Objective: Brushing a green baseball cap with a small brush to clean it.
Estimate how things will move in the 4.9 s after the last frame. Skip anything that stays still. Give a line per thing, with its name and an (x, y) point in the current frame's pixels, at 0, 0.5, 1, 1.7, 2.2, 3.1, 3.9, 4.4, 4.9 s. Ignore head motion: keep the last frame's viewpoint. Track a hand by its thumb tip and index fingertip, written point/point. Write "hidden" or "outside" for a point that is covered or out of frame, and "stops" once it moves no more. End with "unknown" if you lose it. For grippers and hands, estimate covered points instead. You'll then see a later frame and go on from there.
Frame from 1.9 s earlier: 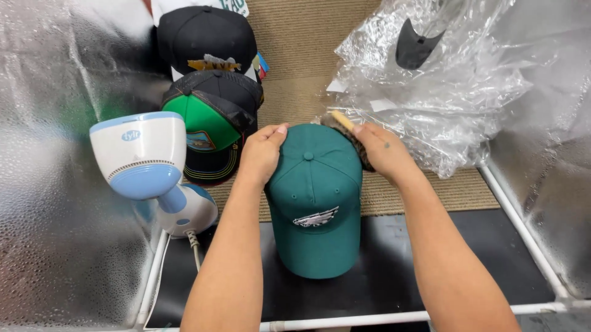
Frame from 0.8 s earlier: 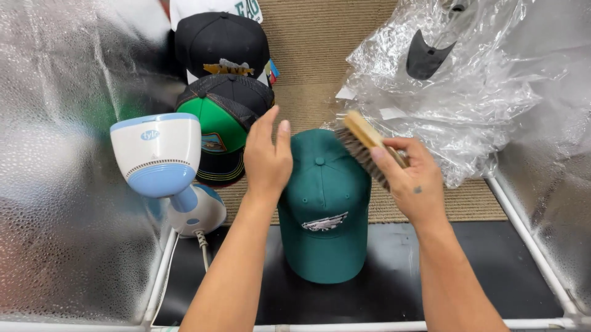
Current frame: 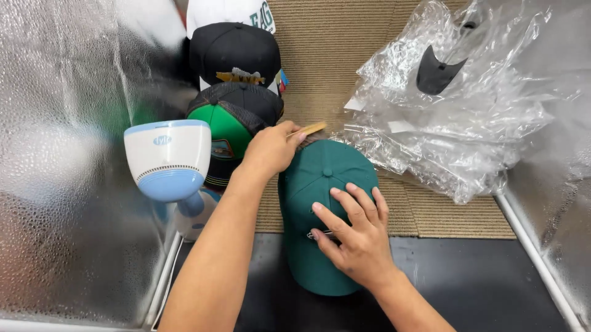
wooden bristle brush: (303, 135) (320, 131) (355, 164) (364, 169) (303, 131) (305, 133) (308, 129) (376, 170) (298, 132)
left hand: (302, 133)/(300, 134) (316, 128)/(317, 126) (344, 168)/(352, 156) (350, 172)/(358, 161) (298, 131)/(298, 127) (300, 128)/(299, 125) (302, 131)/(304, 123) (368, 168)/(371, 162) (293, 140)/(292, 129)

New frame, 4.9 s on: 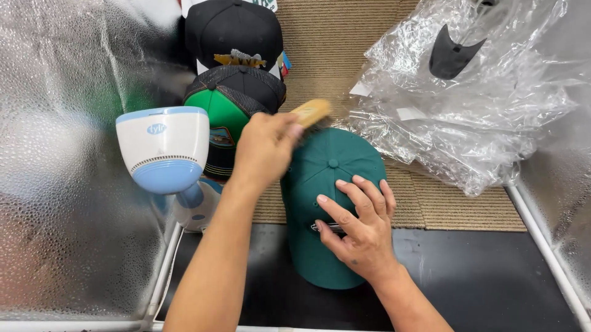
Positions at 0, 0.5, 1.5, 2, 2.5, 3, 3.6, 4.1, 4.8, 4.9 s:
wooden bristle brush: (303, 119) (343, 150) (267, 194) (273, 193) (303, 177) (313, 192) (276, 205) (272, 200) (287, 160) (273, 183)
left hand: (298, 128)/(296, 116) (334, 172)/(335, 154) (261, 210)/(254, 197) (270, 210)/(260, 191) (311, 203)/(298, 179) (318, 222)/(305, 197) (275, 212)/(270, 203) (274, 211)/(265, 202) (285, 181)/(277, 165) (275, 194)/(267, 185)
right hand: (318, 217)/(320, 200) (320, 217)/(323, 199) (327, 221)/(329, 200) (329, 222)/(330, 202) (336, 209)/(339, 194) (367, 188)/(360, 166) stops

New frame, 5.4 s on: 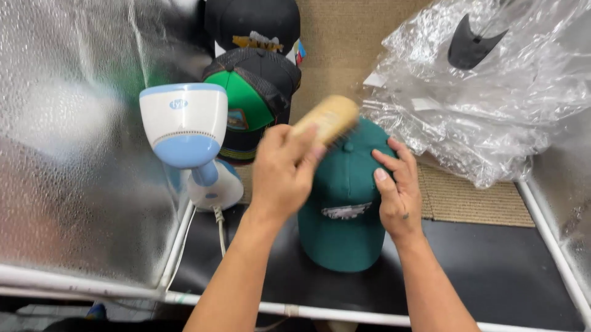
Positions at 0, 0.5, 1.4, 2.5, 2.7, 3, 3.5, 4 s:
wooden bristle brush: (323, 124) (314, 124) (304, 123) (306, 114) (307, 112) (329, 124) (289, 170) (289, 185)
left hand: (317, 147)/(315, 132) (312, 122)/(309, 125) (298, 129)/(300, 131) (325, 129)/(320, 129) (298, 116)/(298, 113) (317, 137)/(317, 129) (282, 173)/(279, 177) (286, 191)/(283, 181)

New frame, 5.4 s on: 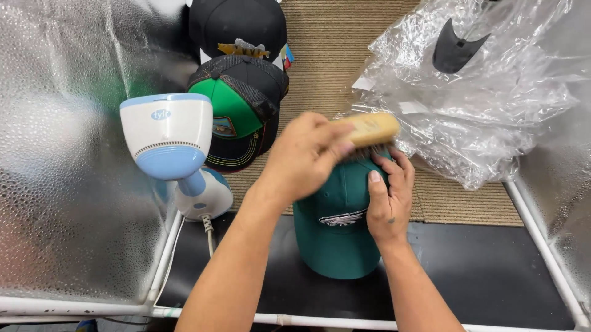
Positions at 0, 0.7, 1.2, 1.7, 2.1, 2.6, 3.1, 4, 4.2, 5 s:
wooden bristle brush: (362, 135) (365, 141) (317, 108) (322, 119) (335, 135) (322, 164) (314, 189) (291, 149) (288, 160) (311, 119)
left hand: (347, 144)/(351, 130) (350, 143)/(356, 128) (307, 113)/(307, 105) (316, 119)/(315, 117) (319, 152)/(321, 137) (319, 190)/(311, 163) (319, 219)/(300, 191) (300, 162)/(287, 148) (299, 180)/(283, 160) (300, 128)/(294, 117)
right hand: (375, 172)/(376, 154) (379, 172)/(380, 157) (378, 171)/(376, 153) (377, 171)/(376, 153) (385, 169)/(378, 154) (357, 135)/(360, 122) (360, 134)/(352, 124) (358, 138)/(354, 125) (359, 134)/(356, 122) (359, 133)/(355, 120)

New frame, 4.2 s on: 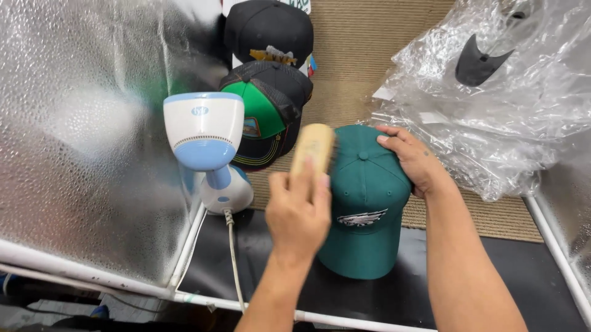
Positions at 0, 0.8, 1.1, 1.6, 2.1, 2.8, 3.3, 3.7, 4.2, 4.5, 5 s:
wooden bristle brush: (313, 159) (334, 123) (300, 161) (372, 147) (375, 121) (364, 127) (355, 133) (380, 123) (346, 141) (325, 156) (382, 133)
left hand: (322, 178)/(308, 159) (324, 131)/(318, 121) (294, 166)/(292, 165) (342, 151)/(313, 122) (377, 195)/(363, 169) (376, 195)/(363, 169) (376, 197)/(363, 171) (376, 194)/(362, 168) (369, 195)/(356, 170) stops
right hand: (380, 139)/(377, 128) (379, 138)/(376, 126) (377, 138)/(375, 128) (383, 161)/(385, 139) (378, 117)/(377, 115) (386, 131)/(384, 135) (361, 138)/(354, 124) (389, 120)/(386, 119) (358, 143)/(348, 131) (332, 166)/(323, 153) (371, 126)/(376, 132)

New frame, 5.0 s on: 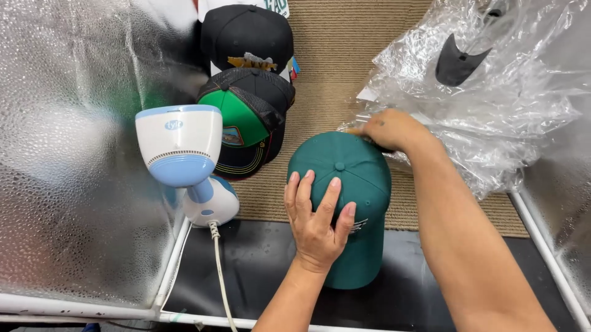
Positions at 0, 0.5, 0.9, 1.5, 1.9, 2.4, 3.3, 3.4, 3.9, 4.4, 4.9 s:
wooden bristle brush: (364, 136) (368, 127) (388, 162) (392, 178) (359, 168) (385, 188) (382, 160) (393, 170) (378, 143) (393, 179) (404, 195)
left hand: (353, 206)/(338, 180) (301, 145)/(296, 135) (299, 144)/(303, 139) (311, 128)/(311, 134) (308, 129)/(310, 137) (314, 127)/(304, 146) (311, 128)/(312, 138) stops
right hand: (352, 130)/(358, 136) (377, 132)/(372, 119) (368, 147)/(367, 147) (396, 172)/(389, 163) (368, 185)/(367, 158) (398, 204)/(392, 166) (398, 165)/(395, 150) (407, 172)/(402, 161) (384, 151)/(388, 142) (380, 143)/(375, 140) (412, 201)/(413, 182)

